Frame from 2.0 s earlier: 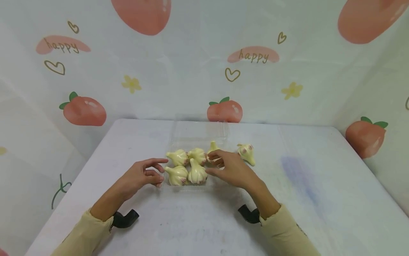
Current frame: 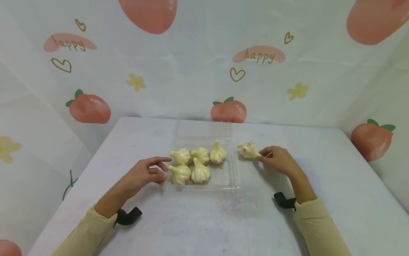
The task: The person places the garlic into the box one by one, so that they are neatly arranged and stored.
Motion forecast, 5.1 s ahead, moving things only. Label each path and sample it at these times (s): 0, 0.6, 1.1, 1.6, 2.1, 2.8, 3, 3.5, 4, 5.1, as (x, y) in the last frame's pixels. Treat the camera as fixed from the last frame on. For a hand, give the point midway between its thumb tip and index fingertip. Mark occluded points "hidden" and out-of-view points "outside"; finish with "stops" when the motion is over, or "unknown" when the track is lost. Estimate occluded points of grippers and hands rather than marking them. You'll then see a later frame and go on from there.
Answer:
garlic bulb: (248, 151) (261, 149) (256, 157) (254, 158) (252, 156) (250, 160) stops
right hand: (257, 158) (267, 143) (256, 152) (251, 160) (253, 160) (254, 163) stops

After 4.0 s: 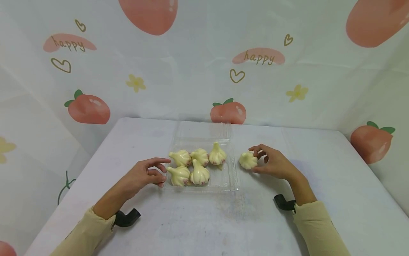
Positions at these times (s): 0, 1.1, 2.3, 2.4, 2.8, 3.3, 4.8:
garlic bulb: (248, 161) (248, 160) (257, 146) (258, 146) (260, 142) (258, 142) (247, 146)
right hand: (253, 165) (252, 165) (262, 153) (263, 152) (266, 150) (264, 150) (252, 154)

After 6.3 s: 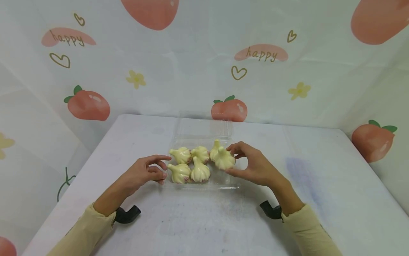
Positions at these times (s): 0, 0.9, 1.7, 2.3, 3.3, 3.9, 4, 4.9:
garlic bulb: (224, 159) (219, 167) (219, 170) stops
right hand: (227, 164) (220, 169) (218, 172) stops

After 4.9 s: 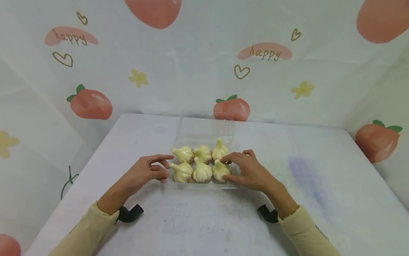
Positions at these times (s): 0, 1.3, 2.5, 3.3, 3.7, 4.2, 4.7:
left hand: (169, 167) (173, 165) (171, 158) (172, 135) (178, 125) (180, 125) (181, 123)
right hand: (220, 173) (223, 173) (240, 150) (245, 134) (242, 128) (239, 127) (238, 126)

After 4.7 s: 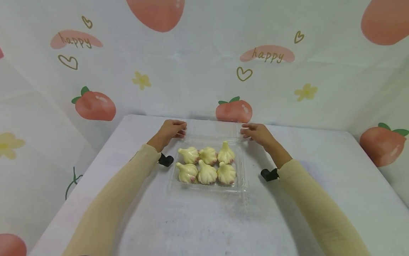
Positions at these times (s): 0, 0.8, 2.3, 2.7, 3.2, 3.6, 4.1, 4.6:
clear plastic clamshell box: (209, 158) (211, 149) stops
left hand: (184, 124) (183, 118) (181, 89) (180, 85) (179, 86) (179, 88) (177, 90) (176, 92)
right hand: (241, 128) (242, 120) (249, 94) (248, 87) (250, 88) (252, 89) (253, 92) (255, 95)

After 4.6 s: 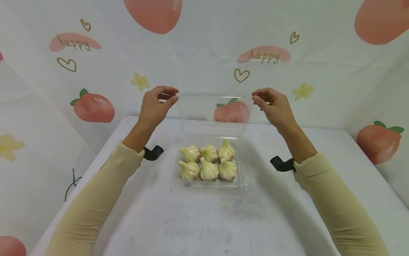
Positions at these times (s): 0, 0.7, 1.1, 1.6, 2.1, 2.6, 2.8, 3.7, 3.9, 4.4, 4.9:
left hand: (175, 93) (173, 97) (173, 104) (173, 110) (176, 116) (174, 124) (174, 128) (174, 139) stops
right hand: (252, 96) (255, 100) (255, 105) (256, 111) (257, 114) (258, 124) (258, 129) (258, 141) (257, 142) (257, 143) (257, 147)

